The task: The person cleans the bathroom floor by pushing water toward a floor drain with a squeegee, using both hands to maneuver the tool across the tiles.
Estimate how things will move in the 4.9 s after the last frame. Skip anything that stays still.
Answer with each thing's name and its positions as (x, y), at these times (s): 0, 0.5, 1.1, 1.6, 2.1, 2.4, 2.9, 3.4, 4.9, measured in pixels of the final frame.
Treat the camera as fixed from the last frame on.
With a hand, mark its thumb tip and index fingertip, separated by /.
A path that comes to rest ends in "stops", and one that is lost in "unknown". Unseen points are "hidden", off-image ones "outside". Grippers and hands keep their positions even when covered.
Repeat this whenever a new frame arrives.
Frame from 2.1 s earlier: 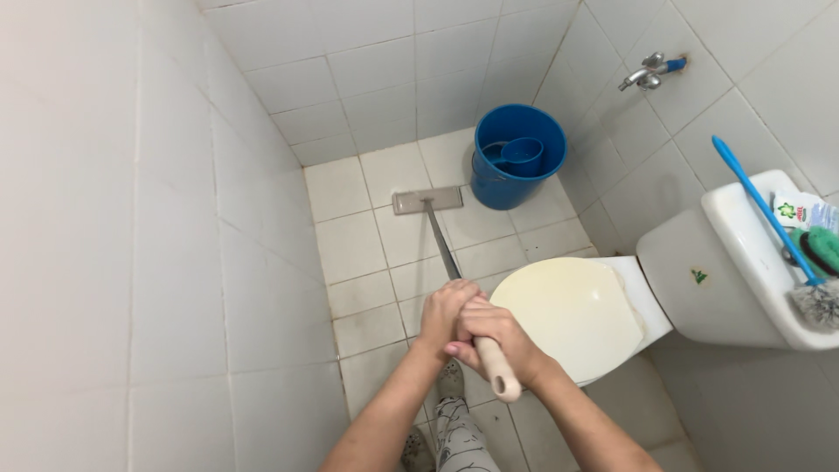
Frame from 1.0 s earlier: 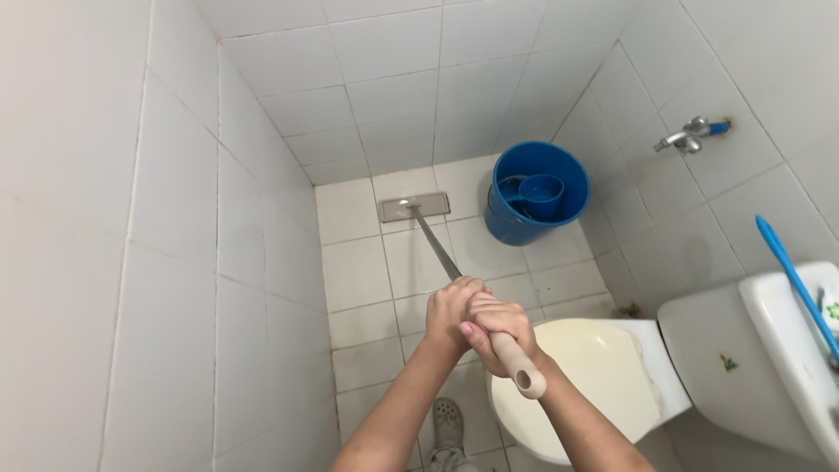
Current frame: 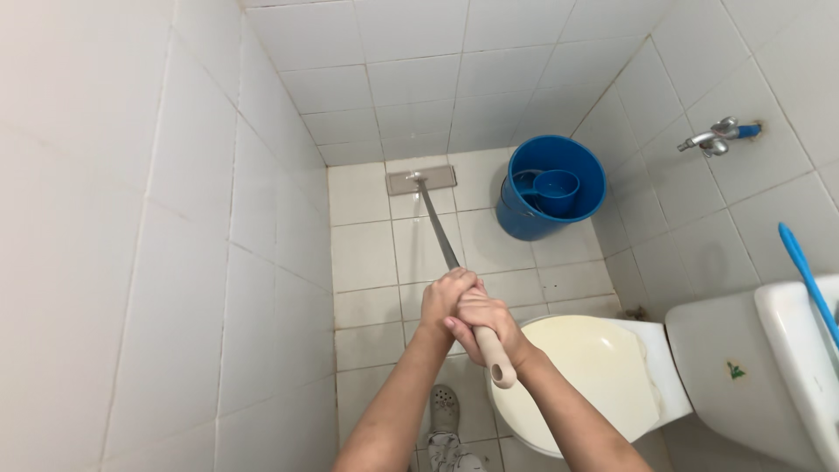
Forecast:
flat mop with gray pole and beige grip: (443, 241) (432, 316) (421, 305) (405, 224) (402, 216) (401, 236) (399, 301) (394, 314) (384, 256)
left hand: (480, 288)/(472, 290) (494, 364)/(480, 359) (489, 351)/(477, 343) (462, 271)/(452, 262) (445, 253)/(434, 257) (445, 281)/(435, 284) (459, 346)/(453, 344) (461, 349)/(451, 350) (432, 294)/(420, 302)
right hand: (449, 319)/(466, 330) (458, 400)/(480, 422) (464, 368)/(477, 390) (437, 268)/(446, 286) (416, 283)/(429, 291) (410, 322)/(427, 325) (429, 390)/(449, 401) (432, 394)/(463, 406) (395, 328)/(410, 336)

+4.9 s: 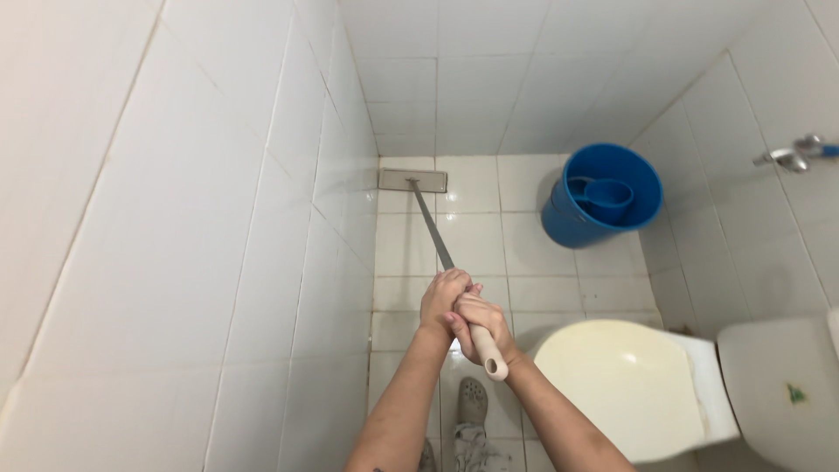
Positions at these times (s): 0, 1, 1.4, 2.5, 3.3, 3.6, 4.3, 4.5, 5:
flat mop with gray pole and beige grip: (438, 243) (453, 394) outside (472, 459) (451, 346) (466, 392) outside outside (525, 452)
left hand: (479, 287)/(465, 293) (504, 433)/(494, 436) outside outside (456, 407)/(443, 375) (477, 453)/(462, 415) outside outside outside/(537, 443)
right hand: (447, 314)/(461, 323) outside outside outside (458, 401)/(462, 408) (479, 459)/(485, 467) outside outside outside

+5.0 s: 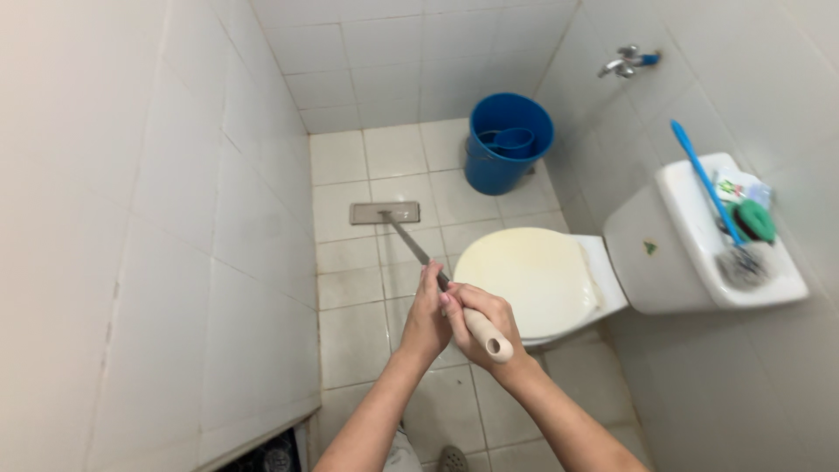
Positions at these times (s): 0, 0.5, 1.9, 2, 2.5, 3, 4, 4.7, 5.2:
flat mop with gray pole and beige grip: (418, 252) (395, 191) (494, 340) (489, 336) (457, 283) (430, 177) (433, 186) (495, 289) (470, 247)
left hand: (456, 296)/(438, 265) (376, 261)/(360, 236) (503, 372)/(490, 338) (514, 371)/(498, 338) (483, 324)/(484, 315) (429, 244)/(415, 212) (419, 252)/(409, 225) (515, 330)/(511, 290) (483, 299)/(491, 270)
right hand: (446, 297)/(449, 306) (408, 222)/(410, 226) (527, 381)/(530, 387) (533, 391)/(532, 390) (480, 340)/(485, 348) (430, 217)/(433, 222) (436, 227)/(439, 230) (530, 336)/(530, 342) (485, 298)/(493, 303)

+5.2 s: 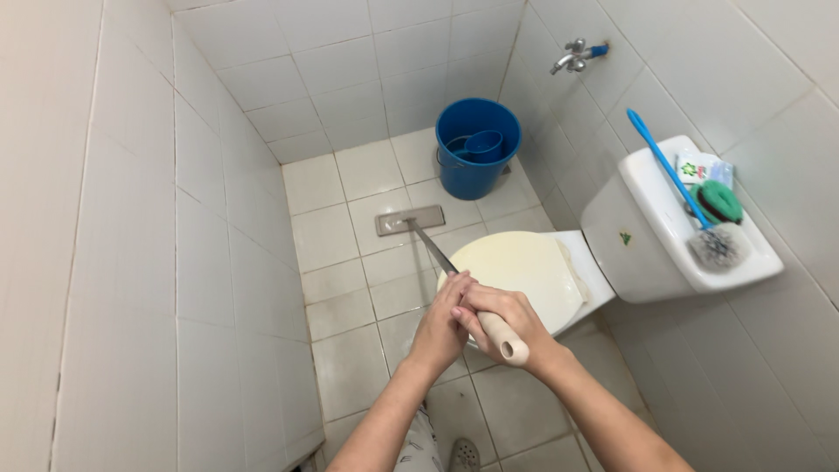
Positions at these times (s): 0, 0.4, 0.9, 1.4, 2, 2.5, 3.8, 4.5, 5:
flat mop with gray pole and beige grip: (442, 260) (417, 193) (401, 156) (404, 190) (447, 292) (457, 285) (387, 167) (423, 263) (443, 291)
left hand: (464, 308)/(468, 278) (415, 256)/(405, 227) (376, 235)/(366, 210) (398, 257)/(388, 229) (484, 345)/(479, 311) (491, 334)/(476, 297) (379, 248)/(368, 227) (472, 317)/(457, 278) (509, 329)/(503, 307)
right hand: (459, 311)/(468, 314) (425, 236)/(435, 237) (411, 194)/(415, 197) (414, 233)/(420, 234) (482, 358)/(487, 361) (501, 327)/(499, 337) (408, 199)/(412, 203) (465, 321)/(466, 325) (513, 331)/(518, 345)

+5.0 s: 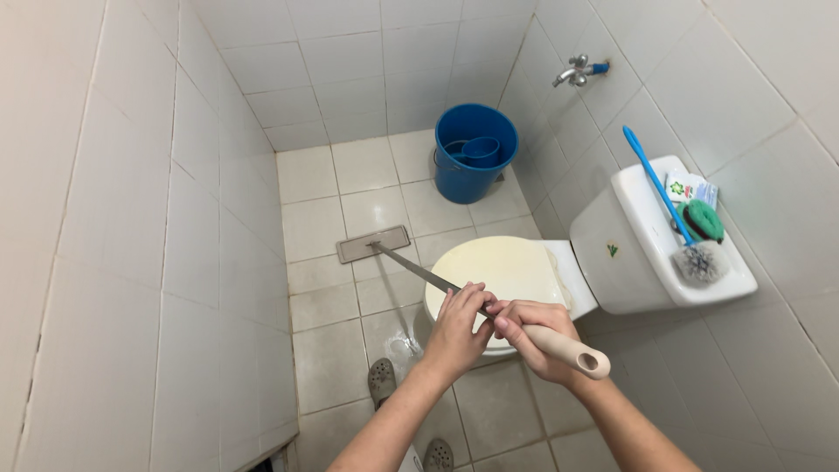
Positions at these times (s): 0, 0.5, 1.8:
flat mop with gray pole and beige grip: (434, 279) (393, 208) (372, 186)
left hand: (494, 322)/(490, 300) (429, 259)/(417, 225) (378, 248)/(367, 221)
right hand: (499, 320)/(502, 335) (434, 236)/(437, 253) (394, 217)/(399, 224)

